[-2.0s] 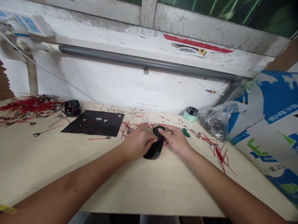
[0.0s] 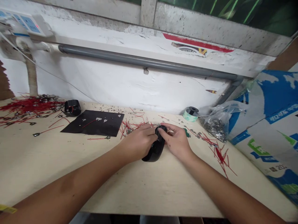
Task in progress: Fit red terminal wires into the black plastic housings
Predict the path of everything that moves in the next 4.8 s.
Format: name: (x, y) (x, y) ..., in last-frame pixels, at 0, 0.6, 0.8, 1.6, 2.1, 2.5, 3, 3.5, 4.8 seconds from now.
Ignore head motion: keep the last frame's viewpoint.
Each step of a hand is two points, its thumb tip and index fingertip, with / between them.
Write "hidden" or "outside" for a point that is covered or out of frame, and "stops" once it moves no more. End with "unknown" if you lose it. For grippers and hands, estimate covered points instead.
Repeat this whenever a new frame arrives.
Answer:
left hand: (152, 139)/(154, 144) (152, 139)/(152, 145) (152, 139)/(152, 145) (154, 138)/(155, 144) (157, 139)/(158, 140) (156, 139)/(158, 143) (156, 140)/(158, 142) (153, 137)/(156, 134) (154, 135)/(156, 139)

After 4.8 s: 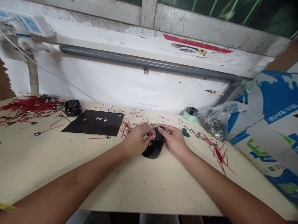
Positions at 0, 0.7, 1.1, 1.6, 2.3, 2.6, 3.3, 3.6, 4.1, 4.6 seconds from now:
black plastic housing: (155, 144) (154, 145) (155, 145) (156, 146) (155, 142) (155, 143) (151, 138) stops
red wire with metal terminal: (152, 136) (154, 136) (155, 137) (155, 137) (155, 137) (159, 138) hidden hidden hidden hidden
left hand: (153, 135)/(156, 139) (156, 136)/(158, 141) (156, 137)/(158, 142) (155, 137)/(157, 143) (154, 131)/(153, 126) (160, 138)/(161, 137) (157, 134)/(156, 133) (157, 135)/(157, 131) (159, 135)/(157, 130) (157, 137)/(157, 134)
right hand: (158, 127)/(158, 125) (157, 127)/(157, 126) (157, 128)/(157, 127) (157, 128)/(157, 127) (160, 126)/(158, 123) (160, 125)/(158, 121) (154, 133)/(154, 136) (154, 135)/(153, 138) (154, 135)/(154, 140) (155, 136)/(154, 138)

